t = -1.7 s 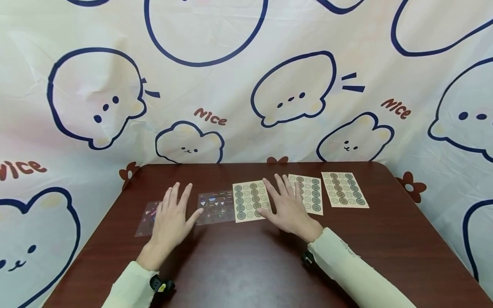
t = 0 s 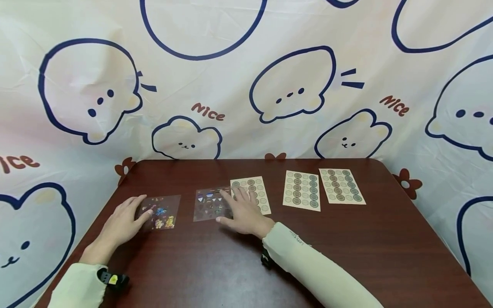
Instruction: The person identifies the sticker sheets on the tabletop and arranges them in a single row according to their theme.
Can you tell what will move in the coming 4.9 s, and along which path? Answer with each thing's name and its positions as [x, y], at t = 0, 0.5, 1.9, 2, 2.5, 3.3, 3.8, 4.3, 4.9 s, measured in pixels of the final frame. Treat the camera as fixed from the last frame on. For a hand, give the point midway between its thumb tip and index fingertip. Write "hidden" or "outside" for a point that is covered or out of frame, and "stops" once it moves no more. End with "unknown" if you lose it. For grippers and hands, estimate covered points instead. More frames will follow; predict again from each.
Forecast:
left hand: [144, 204] [142, 205] [142, 219] [140, 216] [139, 221] [143, 220] [142, 215] [135, 205] [137, 198]
right hand: [214, 204] [199, 207] [167, 221] [167, 222] [167, 224] [167, 224] [167, 222] [168, 222] [169, 210]

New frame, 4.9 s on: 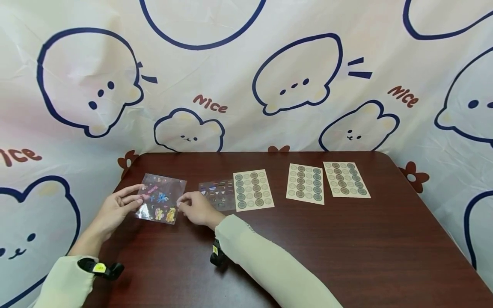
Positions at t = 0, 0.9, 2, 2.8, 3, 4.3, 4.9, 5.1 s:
clear sticker sheet with colorful cartoon characters: [160, 198] [164, 197] [174, 207] [168, 226] [167, 228] [159, 243] stops
left hand: [139, 192] [143, 191] [151, 205] [145, 223] [143, 225] [135, 239] stops
right hand: [172, 204] [175, 202] [188, 209] [183, 227] [182, 230] [177, 244] stops

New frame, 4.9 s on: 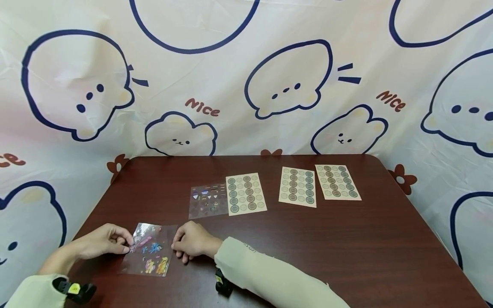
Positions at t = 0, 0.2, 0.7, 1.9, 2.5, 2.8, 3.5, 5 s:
left hand: [126, 248] [126, 248] [126, 248] [126, 247] [127, 244] [127, 241] [135, 222] [168, 200]
right hand: [168, 249] [168, 249] [168, 246] [173, 242] [173, 243] [171, 243] [174, 234] [202, 204]

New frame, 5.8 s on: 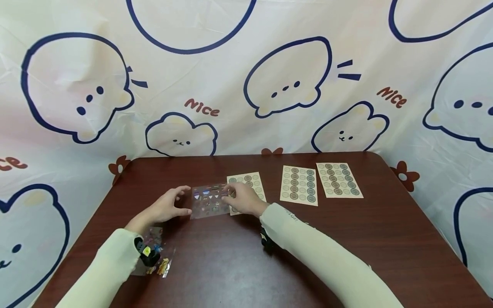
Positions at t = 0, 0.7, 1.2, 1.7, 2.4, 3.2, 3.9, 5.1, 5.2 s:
clear sticker sheet with small shiny gem shapes: [210, 201] [210, 201] [209, 200] [209, 200] [208, 198] [203, 190] [204, 193] [205, 204] [205, 207]
left hand: [186, 199] [190, 201] [190, 200] [192, 199] [185, 193] [184, 187] [184, 189] [183, 199] [184, 201]

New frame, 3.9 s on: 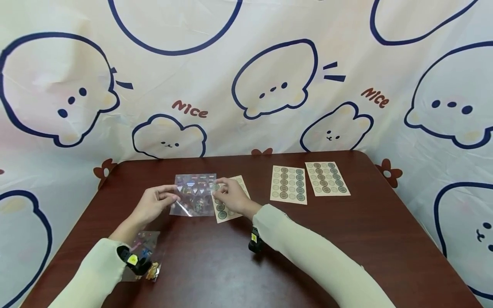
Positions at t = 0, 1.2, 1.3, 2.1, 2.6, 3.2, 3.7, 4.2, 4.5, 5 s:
clear sticker sheet with small shiny gem shapes: [194, 195] [194, 206] [194, 209] [192, 226] [191, 239] [191, 248] [190, 251] stops
left hand: [173, 191] [173, 202] [173, 204] [170, 223] [169, 237] [167, 247] [167, 250] [167, 252] [166, 254] [164, 256]
right hand: [208, 187] [210, 201] [210, 204] [205, 224] [204, 237] [204, 245] [204, 251] [206, 254] stops

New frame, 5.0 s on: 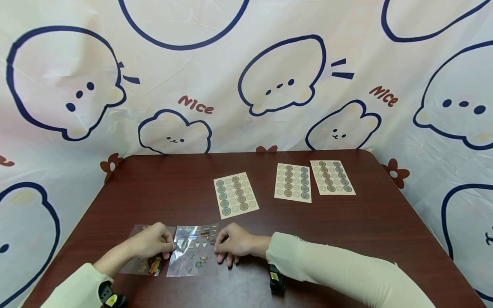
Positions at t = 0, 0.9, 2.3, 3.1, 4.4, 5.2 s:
left hand: [168, 251] [168, 250] [167, 251] [168, 251] [179, 235] [198, 216]
right hand: [210, 253] [210, 253] [213, 251] [212, 252] [210, 251] [223, 232]

